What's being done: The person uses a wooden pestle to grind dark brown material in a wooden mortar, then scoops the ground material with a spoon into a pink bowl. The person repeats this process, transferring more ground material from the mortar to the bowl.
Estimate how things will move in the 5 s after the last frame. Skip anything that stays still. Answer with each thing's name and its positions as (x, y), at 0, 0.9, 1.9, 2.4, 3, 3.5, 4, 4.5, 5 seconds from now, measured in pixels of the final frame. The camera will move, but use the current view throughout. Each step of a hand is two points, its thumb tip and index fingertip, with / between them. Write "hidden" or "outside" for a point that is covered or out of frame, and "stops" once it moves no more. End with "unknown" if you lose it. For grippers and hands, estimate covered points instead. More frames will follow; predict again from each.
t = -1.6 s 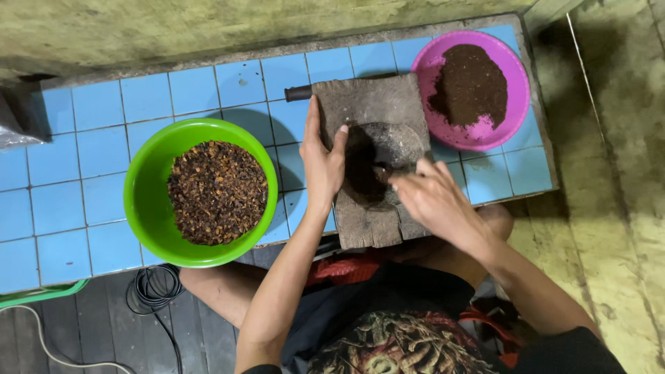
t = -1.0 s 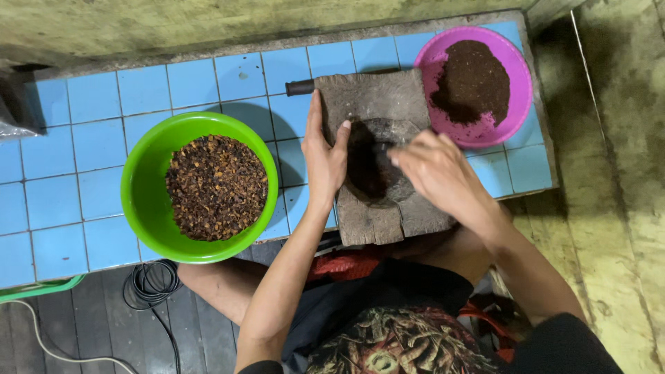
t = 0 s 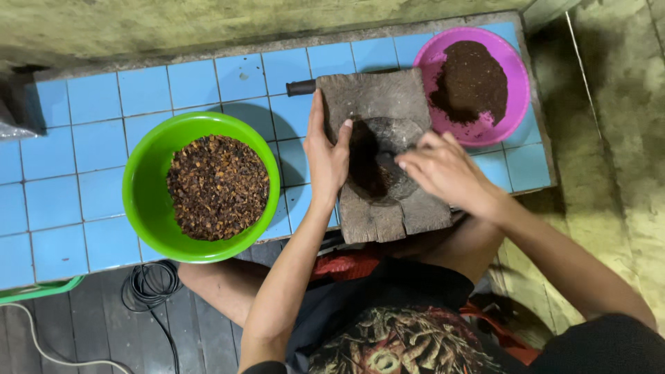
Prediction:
wooden block mortar: (378, 157) (381, 157) (386, 155) (384, 154) (387, 154) (382, 156) (402, 137) (445, 127) (450, 133)
metal spoon: (393, 162) (391, 174) (436, 148) (409, 164) (430, 139) (420, 143) (429, 140) (445, 138) (448, 136)
left hand: (349, 122)/(317, 88) (349, 123)/(318, 88) (350, 122)/(318, 88) (349, 119)/(319, 86) (343, 121)/(318, 91) (335, 143)/(318, 116) (350, 123)/(337, 95) (417, 111)/(392, 77) (421, 77)/(398, 58)
right hand: (405, 167)/(402, 164) (404, 182)/(397, 180) (456, 152)/(444, 146) (423, 175)/(417, 171) (463, 148)/(441, 141) (458, 146)/(429, 142) (468, 143)/(436, 142) (477, 144)/(453, 141) (478, 145)/(458, 143)

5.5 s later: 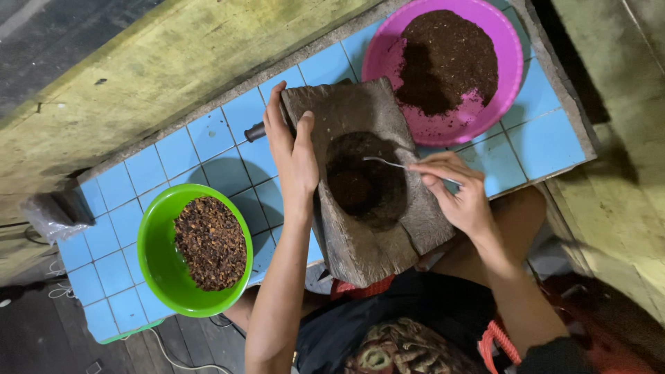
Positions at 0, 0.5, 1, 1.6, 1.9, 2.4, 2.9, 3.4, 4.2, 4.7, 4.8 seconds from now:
metal spoon: (402, 167) (392, 187) (387, 189) (386, 186) (386, 175) (388, 182) (383, 179) stops
right hand: (423, 177)/(414, 168) (411, 201)/(399, 192) (399, 201)/(389, 193) (399, 193)/(390, 186) (398, 179)/(394, 175) (403, 188)/(393, 182) (397, 185)/(388, 178) (394, 187)/(387, 182) (396, 186)/(390, 182) (396, 188)/(392, 184) (391, 190)/(387, 187)

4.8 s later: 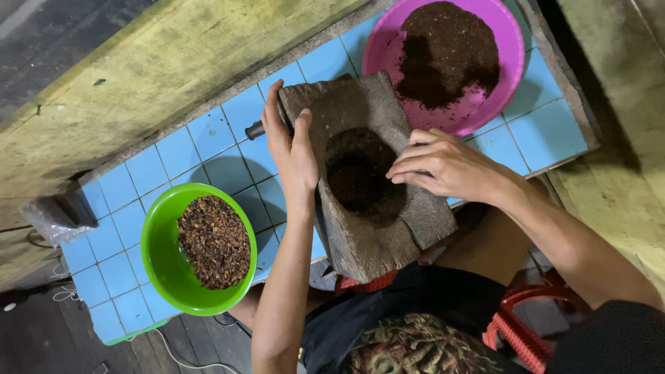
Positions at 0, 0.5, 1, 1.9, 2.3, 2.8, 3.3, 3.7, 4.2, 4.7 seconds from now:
wooden block mortar: (364, 175) (368, 172) (368, 172) (373, 170) (372, 169) (378, 168) (387, 168) (385, 166) (382, 166) (371, 168)
metal spoon: (386, 176) (406, 154) (394, 171) (390, 156) (390, 173) (389, 150) (384, 165) (392, 147) (392, 150) (392, 143)
left hand: (304, 114)/(279, 83) (311, 111)/(284, 79) (310, 109)/(284, 78) (319, 106)/(292, 72) (316, 106)/(288, 73) (322, 103)/(291, 67) (335, 98)/(303, 63) (331, 100)/(299, 64) (326, 103)/(297, 66) (312, 108)/(284, 74)
right hand: (395, 183)/(391, 180) (397, 165)/(396, 161) (406, 180)/(399, 172) (405, 169)/(394, 158) (410, 183)/(396, 182) (404, 157)/(395, 153) (397, 172)/(389, 169) (414, 149)/(403, 148) (415, 154)/(405, 151) (414, 157)/(403, 152)

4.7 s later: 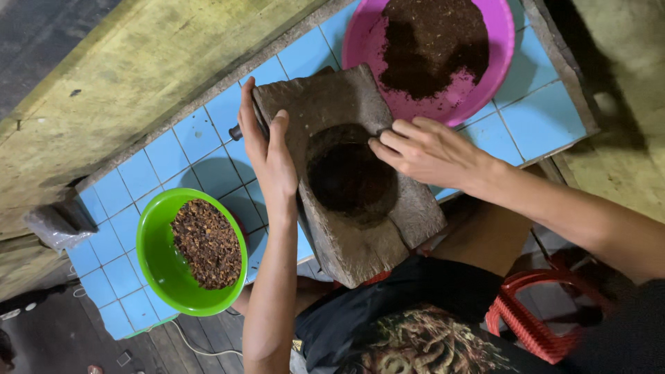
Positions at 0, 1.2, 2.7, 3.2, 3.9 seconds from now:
metal spoon: (374, 139) (396, 168) (469, 70) (407, 174) (380, 149)
left hand: (280, 113)/(248, 79) (293, 107)/(259, 68) (286, 113)/(255, 76) stops
right hand: (397, 154)/(385, 149) (401, 168)/(391, 162) (502, 74)/(500, 73) (434, 196)/(421, 186) (404, 152)/(396, 149)

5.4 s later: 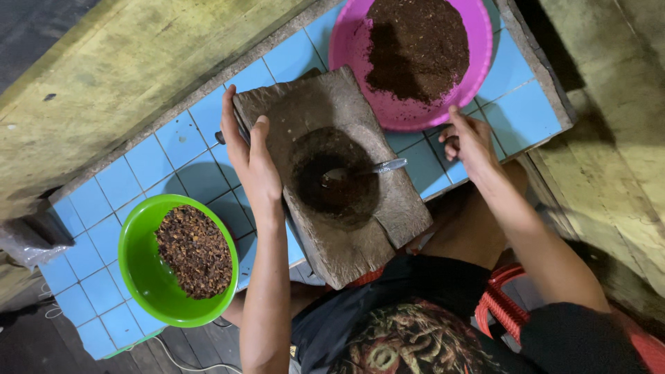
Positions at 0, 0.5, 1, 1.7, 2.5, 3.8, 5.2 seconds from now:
metal spoon: (366, 170) (366, 170) (366, 170) (378, 173) (363, 148) (374, 158) (381, 172)
pink plastic bowl: (410, 54) (428, 86) (438, 106) stops
left hand: (262, 120)/(228, 87) (268, 118)/(233, 84) (265, 117)/(231, 86) (268, 118)/(235, 85) (271, 118)/(235, 85) (269, 117)/(234, 83) (275, 111)/(241, 78)
right hand: (453, 104)/(443, 123) (471, 143)/(462, 159) (496, 161)/(481, 186) (392, 174)/(389, 160) (397, 138)/(380, 135) (397, 166)/(386, 157) (394, 178)/(391, 184)

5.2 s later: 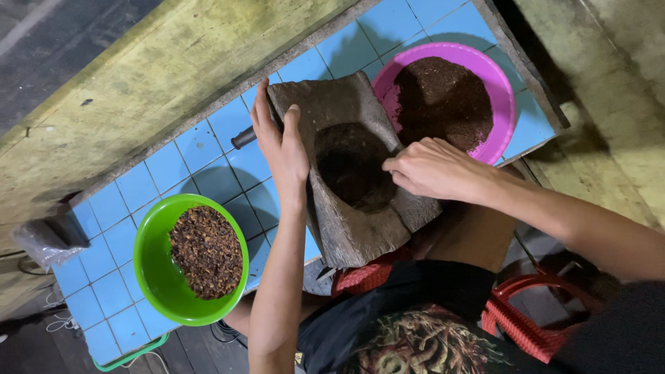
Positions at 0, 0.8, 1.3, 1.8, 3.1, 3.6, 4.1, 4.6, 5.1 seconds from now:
wooden block mortar: (352, 167) (350, 166) (345, 167) (344, 166) (345, 166) (345, 168) (345, 167) (337, 167) (339, 167)
metal spoon: (387, 165) (387, 163) (451, 116) (431, 95) (381, 143) (380, 135) (380, 159) (375, 164) (370, 168)
left hand: (292, 106)/(264, 78) (291, 107)/(262, 78) (283, 116)/(257, 85) (284, 113)/(256, 84) (285, 113)/(255, 84) (286, 113)/(256, 84) (284, 114)/(255, 85) (280, 115)/(250, 86) (279, 117)/(251, 89)
right hand: (399, 172)/(396, 178) (416, 149)/(405, 153) (487, 112)/(477, 110) (458, 114)/(455, 112) (413, 160)/(394, 149) (408, 153)/(407, 146) (393, 162)/(382, 161) (375, 197)/(364, 192) (381, 172)/(375, 166)

